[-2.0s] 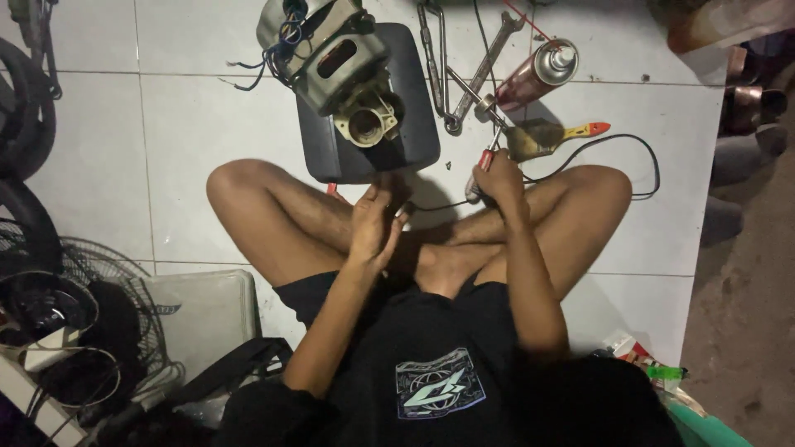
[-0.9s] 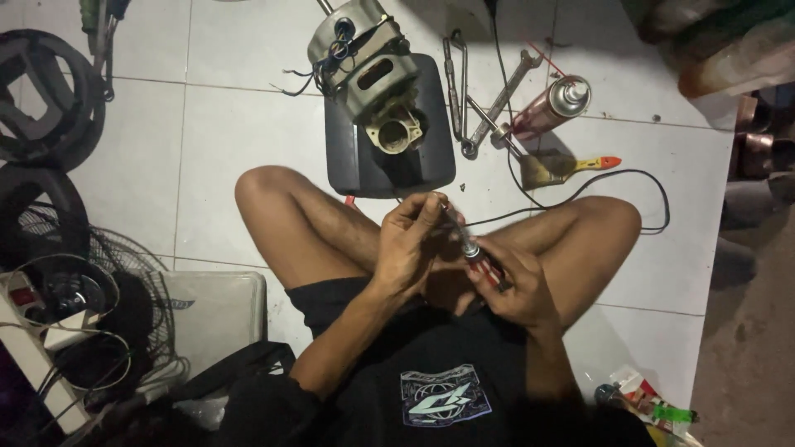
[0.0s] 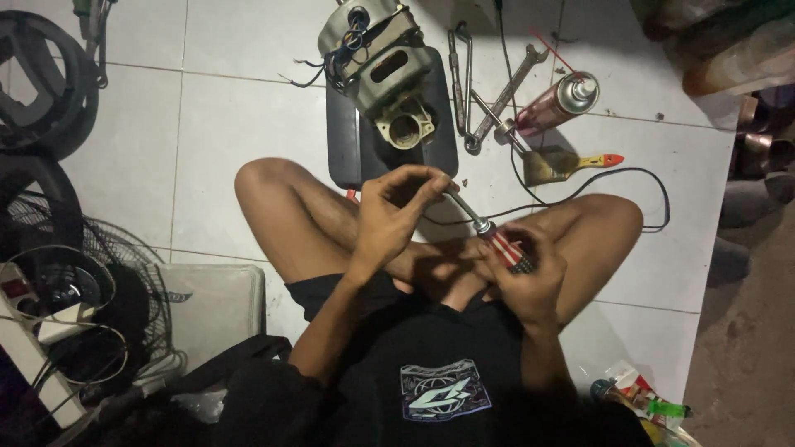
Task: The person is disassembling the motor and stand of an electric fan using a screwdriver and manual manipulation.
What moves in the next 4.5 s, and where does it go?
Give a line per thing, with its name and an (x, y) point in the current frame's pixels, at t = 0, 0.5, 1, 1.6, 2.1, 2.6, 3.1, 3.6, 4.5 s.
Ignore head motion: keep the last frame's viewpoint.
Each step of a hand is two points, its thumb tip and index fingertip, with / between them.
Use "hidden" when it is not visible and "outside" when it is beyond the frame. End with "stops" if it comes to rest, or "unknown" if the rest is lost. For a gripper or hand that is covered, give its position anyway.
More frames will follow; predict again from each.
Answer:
red and white handled screwdriver: (489, 233) (478, 229) (476, 230) (472, 226) (487, 209) (476, 195) (467, 183) (467, 180) (475, 180)
left hand: (448, 182)/(445, 178) (441, 155)/(445, 158) (433, 154)/(444, 158) (432, 158)/(448, 157) (395, 176)/(322, 120) (427, 133)/(391, 112) (426, 135)/(398, 118) (433, 140)/(406, 117) (424, 154)/(402, 126)
right hand: (483, 248)/(508, 222) (494, 241)/(484, 221) (497, 240)/(481, 225) (486, 241)/(478, 219) (499, 224)/(494, 203) (482, 216)/(486, 190) (474, 206)/(473, 181) (474, 202)/(476, 175) (478, 201)/(495, 177)

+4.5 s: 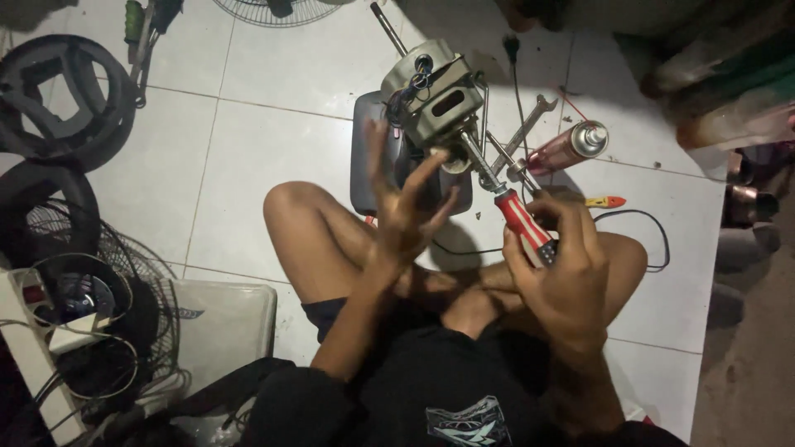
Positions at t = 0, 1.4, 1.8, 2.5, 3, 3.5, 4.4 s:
red and white handled screwdriver: (511, 206) (491, 210) (492, 210) (541, 185) (558, 171) stops
left hand: (459, 181)/(446, 155) (481, 206)/(498, 193) (400, 163)/(371, 118) (451, 132)/(400, 61) (459, 144)/(401, 57) (452, 147)/(398, 61) (453, 144)/(406, 58)
right hand: (511, 226)/(530, 204) (518, 236)/(520, 220) (490, 246)/(517, 221) (539, 226)/(574, 190) (587, 223)/(623, 182) (623, 200)/(626, 171) (588, 215)/(622, 193)

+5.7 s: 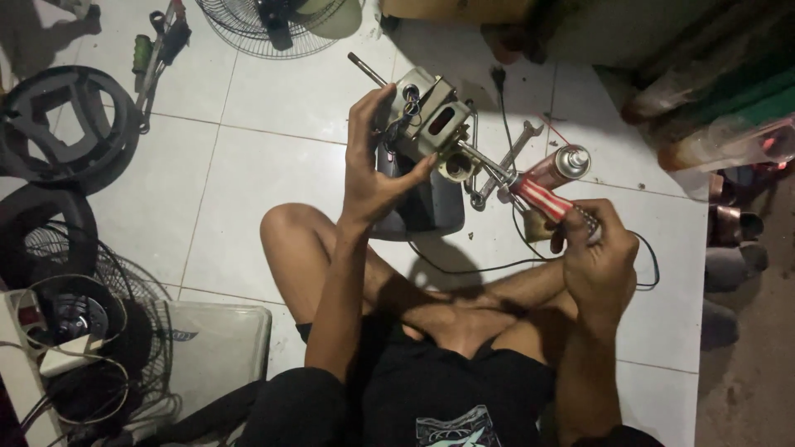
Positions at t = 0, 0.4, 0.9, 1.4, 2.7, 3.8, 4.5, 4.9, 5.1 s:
red and white handled screwdriver: (527, 189) (524, 193) (520, 190) (491, 211) (499, 206) (508, 243) (504, 251) (500, 245) (498, 249)
electric fan motor on black stand: (430, 115) (428, 115) (426, 116) (421, 120) (418, 126) (411, 117) (426, 83) (448, 93) (547, 115)
left hand: (441, 159)/(394, 88) (440, 158)/(391, 86) (439, 159)/(391, 85) (456, 196)/(393, 93) (426, 196)/(402, 88) (415, 161)/(414, 134) (420, 120)/(399, 102) (442, 124)/(477, 64) (425, 169)/(456, 114)
right hand: (570, 205)/(563, 216) (539, 234)/(582, 208) (561, 205)/(549, 226) (498, 234)/(511, 223) (468, 223)/(474, 199) (500, 246)/(510, 247) (495, 256)/(505, 254) (495, 250)/(500, 245) (491, 253)/(496, 253)

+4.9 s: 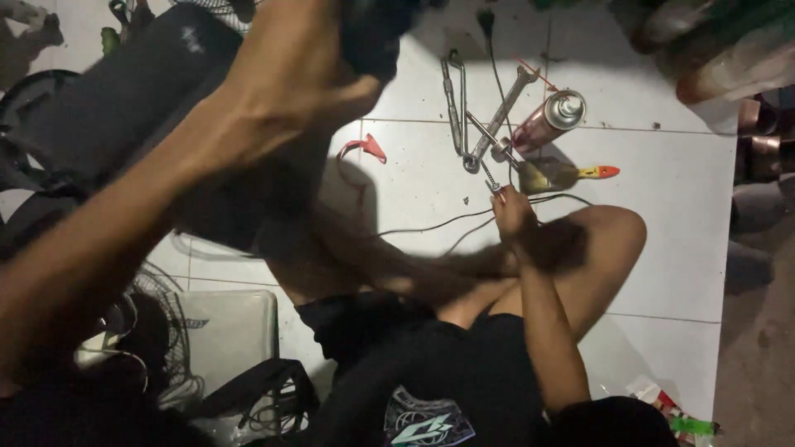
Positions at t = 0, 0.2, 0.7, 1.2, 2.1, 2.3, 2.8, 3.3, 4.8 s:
red and white handled screwdriver: (499, 195) (498, 199) (518, 237) (506, 205) (487, 197) stops
electric fan motor on black stand: (360, 37) (501, 45) (499, 197) (448, 219) (441, 209) (440, 215) (434, 215) (425, 214) (418, 209)
left hand: (367, 76)/outside (366, 131)/(393, 59) (389, 236)/(413, 185) (359, 280)/(369, 220) (363, 258)/(376, 216) (366, 255)/(375, 210) (368, 257)/(374, 215) (370, 255)/(373, 217) (397, 219)/(411, 225)
right hand: (495, 201)/(500, 195) (490, 205)/(497, 203) (499, 213)/(503, 206) (500, 211)/(506, 201) (458, 244)/(451, 183) (444, 209)/(449, 202) (444, 197)/(449, 200) (441, 207)/(439, 218) (433, 196)/(430, 219)

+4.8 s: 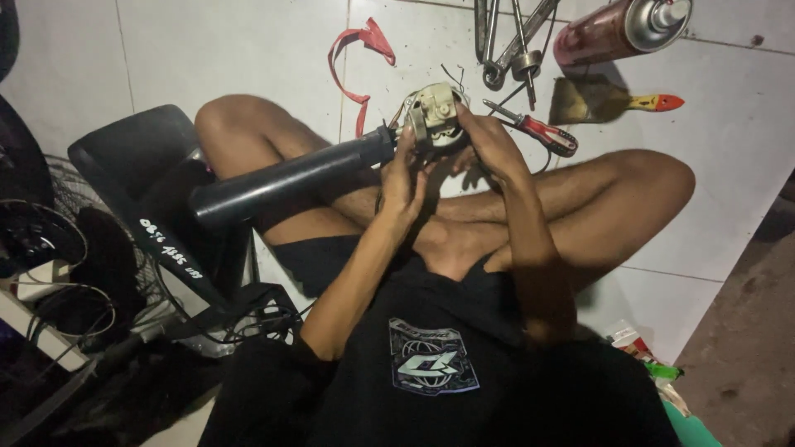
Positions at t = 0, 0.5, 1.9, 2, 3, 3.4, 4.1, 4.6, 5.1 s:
small metal screw: hidden hidden hidden hidden hidden (527, 112) (439, 114) (441, 125) (444, 126)
left hand: (409, 133)/(421, 138) (439, 160)/(434, 164) (419, 135)/(406, 150) (421, 132)/(405, 143) (458, 149)/(433, 152) (451, 133)/(435, 152) (462, 149)/(453, 159) (460, 158)/(457, 158) (458, 158)/(458, 151)
right hand: (457, 104)/(445, 131) (449, 144)/(452, 143) (520, 123)/(528, 112) (495, 131)/(495, 120) (486, 136)/(485, 124) (525, 120)/(533, 104) (450, 123)/(449, 111) (454, 128)/(450, 112) (457, 128)/(455, 107)

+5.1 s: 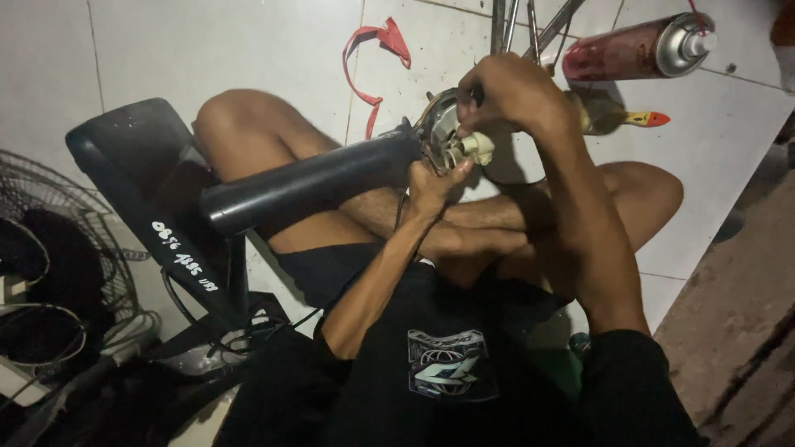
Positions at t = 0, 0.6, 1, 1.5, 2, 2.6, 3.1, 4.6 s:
red and white handled screwdriver: (565, 141) (556, 139) (569, 152) (521, 176) (505, 172) (508, 168) (510, 162) (521, 171)
left hand: (467, 167)/(465, 160) (472, 155)/(459, 164) (481, 159)/(466, 165) (480, 154)/(465, 162) (480, 156)/(464, 166) (482, 153)/(461, 166) (478, 155)/(465, 159) (476, 152)/(466, 152)
right hand: (470, 138)/(468, 117) (551, 156)/(572, 140) (564, 165)/(570, 147) (529, 201)/(531, 175) (497, 197)/(506, 143) (516, 199)/(494, 162) (515, 178)/(495, 158) (543, 185)/(559, 170)

